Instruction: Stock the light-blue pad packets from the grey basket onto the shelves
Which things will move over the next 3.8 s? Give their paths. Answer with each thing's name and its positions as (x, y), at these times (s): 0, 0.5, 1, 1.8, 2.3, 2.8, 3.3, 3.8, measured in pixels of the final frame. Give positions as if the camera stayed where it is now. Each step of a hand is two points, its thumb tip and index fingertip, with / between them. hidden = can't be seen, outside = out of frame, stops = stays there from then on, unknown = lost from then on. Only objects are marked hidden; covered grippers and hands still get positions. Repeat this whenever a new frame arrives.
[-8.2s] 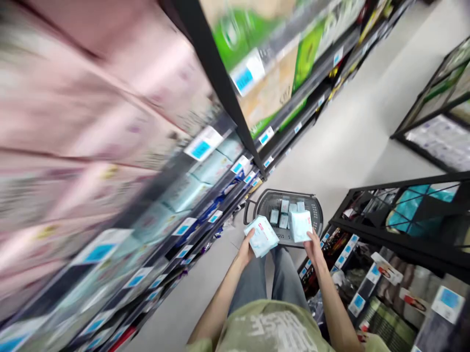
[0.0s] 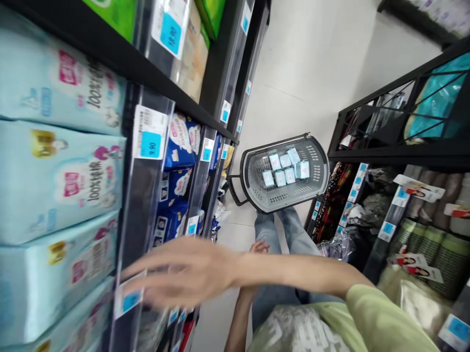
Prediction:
light-blue pad packet: (303, 170) (303, 170) (300, 169) (268, 209) (265, 213) (255, 225) (244, 223) (227, 224)
left hand: (265, 249)/(264, 244) (271, 235)/(268, 236) (264, 232)/(260, 235) (262, 207)/(259, 207) (269, 227)/(251, 218) (248, 228)/(235, 218) (220, 244)/(215, 224) (210, 242)/(205, 232)

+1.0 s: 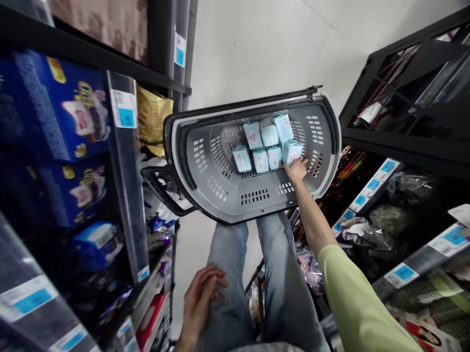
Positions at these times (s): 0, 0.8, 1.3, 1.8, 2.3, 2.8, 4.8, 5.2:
light-blue pad packet: (292, 152) (217, 252) (202, 276) outside hidden hidden hidden hidden
left hand: (215, 274)/(213, 266) (196, 261)/(205, 237) (207, 305)/(185, 261) outside/(103, 317) unknown
right hand: (285, 164)/(298, 159) (246, 246)/(237, 246) (210, 280)/(228, 221) outside/(167, 269) unknown

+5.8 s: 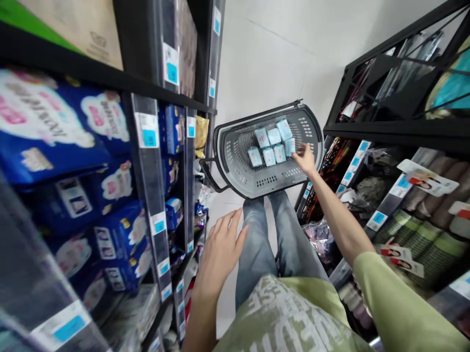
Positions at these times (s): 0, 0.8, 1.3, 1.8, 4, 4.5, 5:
light-blue pad packet: (274, 136) (282, 135) outside outside hidden hidden hidden
left hand: (246, 225)/(244, 208) (266, 204)/(264, 193) unknown
right hand: (291, 153)/(300, 145) (284, 146)/(293, 129) outside outside unknown

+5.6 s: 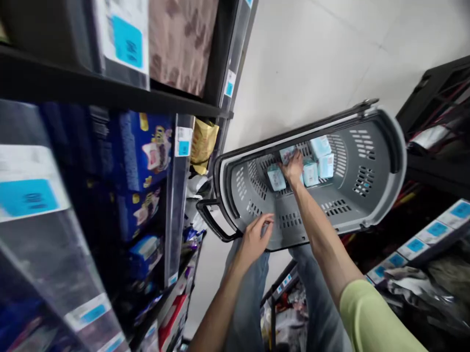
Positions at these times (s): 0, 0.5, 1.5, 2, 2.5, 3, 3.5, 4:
light-blue pad packet: (289, 155) (287, 179) hidden hidden hidden hidden hidden hidden
left hand: (267, 223)/(271, 216) (263, 221)/(259, 211) unknown
right hand: (279, 161)/(294, 151) (292, 180)/(293, 173) unknown

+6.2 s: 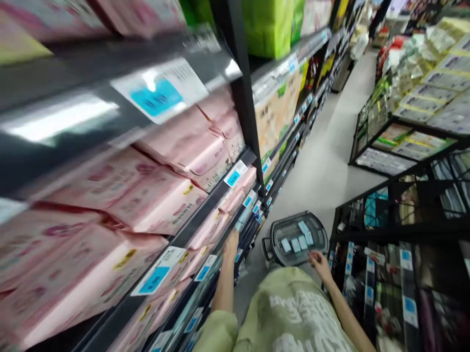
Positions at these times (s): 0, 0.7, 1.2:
left hand: (243, 225)/(241, 222) (265, 272)/(267, 266) unknown
right hand: (310, 256)/(310, 255) (325, 268)/(329, 268) (341, 254)/(341, 257)

